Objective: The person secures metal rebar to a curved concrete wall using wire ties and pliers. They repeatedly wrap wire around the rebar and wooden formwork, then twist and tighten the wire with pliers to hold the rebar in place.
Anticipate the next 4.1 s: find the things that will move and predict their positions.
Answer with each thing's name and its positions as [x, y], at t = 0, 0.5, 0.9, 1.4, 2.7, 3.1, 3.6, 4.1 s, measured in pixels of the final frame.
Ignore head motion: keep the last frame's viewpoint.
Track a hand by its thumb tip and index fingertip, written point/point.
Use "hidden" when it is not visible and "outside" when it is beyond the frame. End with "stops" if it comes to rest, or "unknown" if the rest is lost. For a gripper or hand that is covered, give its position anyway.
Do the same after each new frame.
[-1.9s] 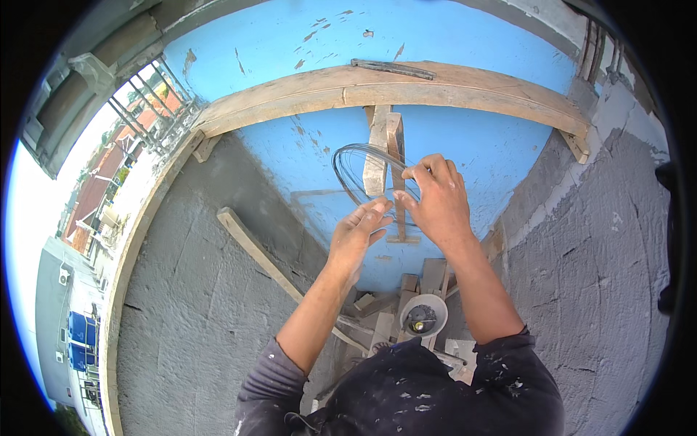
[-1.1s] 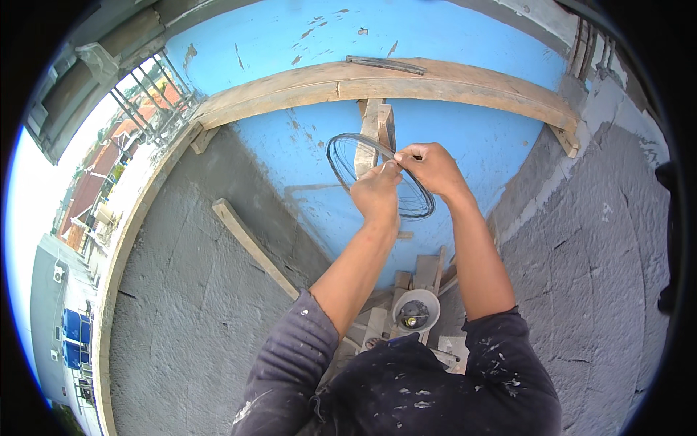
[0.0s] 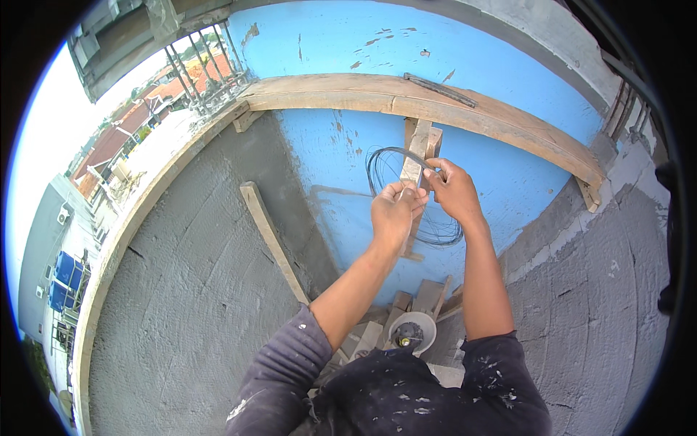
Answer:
coil of dark tie wire: [414, 196] [393, 213] [418, 185] [392, 213] [392, 213] hidden hidden hidden
thin strand of tie wire: hidden [258, 223] [257, 293] [264, 375] [191, 429] outside outside outside
left hand: [410, 185]/[416, 185] [219, 278]/[220, 277] [216, 424]/[215, 420] [260, 379]/[269, 375] [197, 435]/[202, 427] outside outside outside
right hand: [427, 173]/[428, 165] [436, 165]/[424, 154] [443, 159]/[435, 147] [245, 340]/[252, 343] [181, 423]/[179, 414] outside outside outside

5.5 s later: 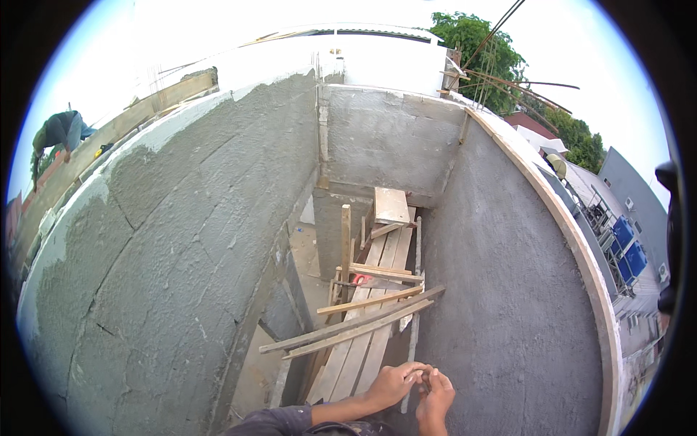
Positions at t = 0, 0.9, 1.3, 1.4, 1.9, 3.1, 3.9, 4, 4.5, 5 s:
thin strand of tie wire: [425, 372] [418, 368] [424, 370] [424, 369] [410, 383] [406, 406] [401, 365] [391, 384] [379, 392] [384, 386]
left hand: [418, 374]/[425, 366] [411, 371]/[418, 359] [414, 373]/[421, 365] [416, 372]/[419, 370] [402, 382]/[405, 385] [399, 398]/[401, 401] [396, 368]/[393, 363] [389, 373]/[387, 367] [368, 371]/[363, 363] [360, 350]/[360, 347]
right hand: [435, 371]/[431, 370] [428, 362]/[422, 366] [431, 367]/[431, 367] [433, 367]/[437, 366] [415, 383]/[415, 388] [409, 402]/[406, 410] [406, 383]/[407, 380] [394, 390]/[394, 387] [384, 404]/[385, 402] [407, 406]/[403, 405]

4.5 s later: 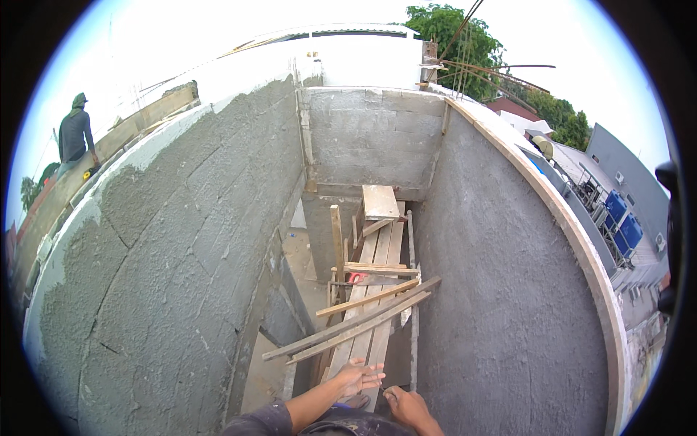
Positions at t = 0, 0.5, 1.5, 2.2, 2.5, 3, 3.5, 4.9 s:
thin strand of tie wire: [382, 386] [387, 379] [362, 361] [387, 381] [404, 349] [386, 366] [384, 384] hidden
left hand: [370, 367]/[365, 359] [359, 346]/[359, 343] [297, 276]/[296, 273] [269, 257]/[265, 253] [259, 259]/[258, 254] [290, 239]/[287, 237] [319, 235]/[317, 232] [294, 322]/[295, 320]
right hand: [388, 398]/[389, 395] [411, 397]/[408, 397] [447, 424]/[448, 431] [453, 423]/[453, 432] [501, 386]/[493, 394] outside outside outside

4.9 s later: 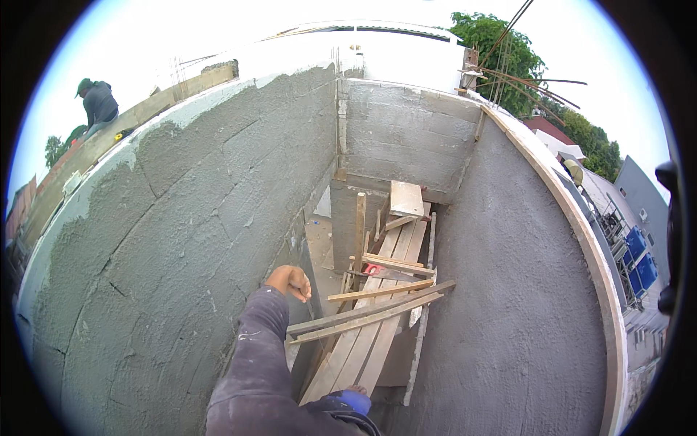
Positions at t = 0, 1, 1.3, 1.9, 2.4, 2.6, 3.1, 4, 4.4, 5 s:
thin strand of tie wire: hidden hidden [451, 321] [477, 321] [489, 316] [540, 302] [554, 334] [489, 288] [472, 266] [464, 295]
left hand: [306, 297]/[307, 295] [407, 298]/[401, 299] [476, 303]/[471, 308] [499, 315]/[496, 320] [520, 241]/[524, 246] [511, 194]/[505, 197] [538, 211]/[536, 215] [505, 234]/[503, 232] [471, 228]/[470, 229] [443, 271]/[445, 271]
right hand: outside [512, 396]/[505, 397] [481, 317]/[477, 318] [495, 321]/[490, 325] [470, 350]/[463, 358] [474, 363]/[461, 365] [514, 396]/[508, 390] [496, 326]/[484, 330] [473, 298]/[464, 301] [465, 302]/[459, 309]

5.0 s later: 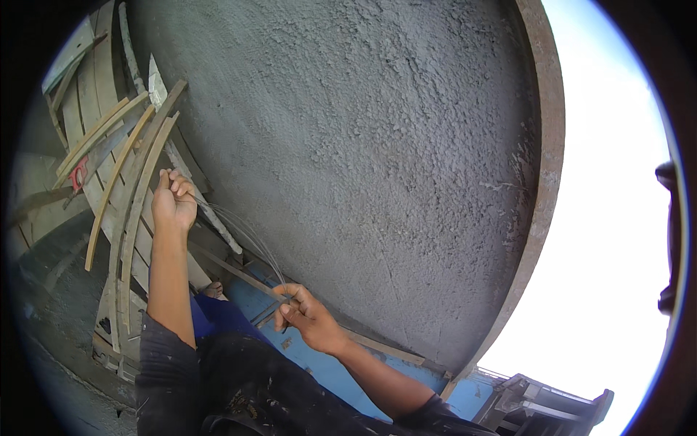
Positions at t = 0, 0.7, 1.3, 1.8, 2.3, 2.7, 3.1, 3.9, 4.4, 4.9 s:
thin strand of tie wire: [246, 234] [254, 288] [233, 274] [261, 302] [273, 322] [284, 317] [244, 341] [328, 334] [402, 354] [411, 374]
left hand: [164, 169]/[169, 169] [224, 263]/[226, 257] [187, 249]/[185, 248] [208, 261]/[204, 259] [221, 275]/[216, 271] [205, 297]/[203, 293] [180, 282]/[181, 283] [336, 295]/[327, 291] [418, 346]/[416, 338] [470, 338]/[466, 332]
right hand: [281, 305]/[272, 298] [275, 311]/[274, 304] [271, 304]/[268, 308] [299, 337]/[296, 343] [314, 360]/[310, 366] [343, 349]/[334, 358] [295, 372]/[290, 373] [329, 371]/[326, 353] [404, 351]/[396, 349] [446, 343]/[439, 336]

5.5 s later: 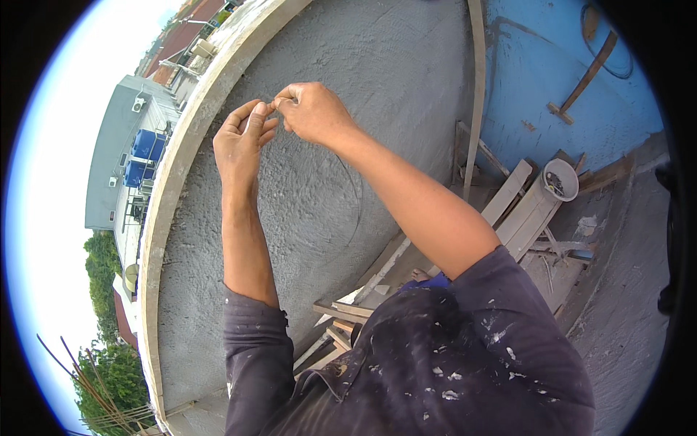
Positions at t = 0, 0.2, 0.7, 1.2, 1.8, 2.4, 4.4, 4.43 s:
thin strand of tie wire: [351, 180] [348, 184] [311, 191] [280, 103] [371, 173] [269, 97] [273, 95] [265, 91]
left hand: [254, 102]/[257, 101] [199, 79]/[196, 75] [200, 67]/[196, 64] [261, 90]/[270, 88] [279, 94]/[285, 93] [247, 87]/[249, 83] [247, 93]/[261, 87] [255, 94]/[272, 94]
right hand: [281, 100]/[280, 102] [273, 85]/[270, 84] [267, 100]/[265, 88] [289, 108]/[283, 108] [305, 118]/[305, 119] [279, 104]/[280, 106] [286, 98]/[297, 108] [281, 94]/[293, 103]

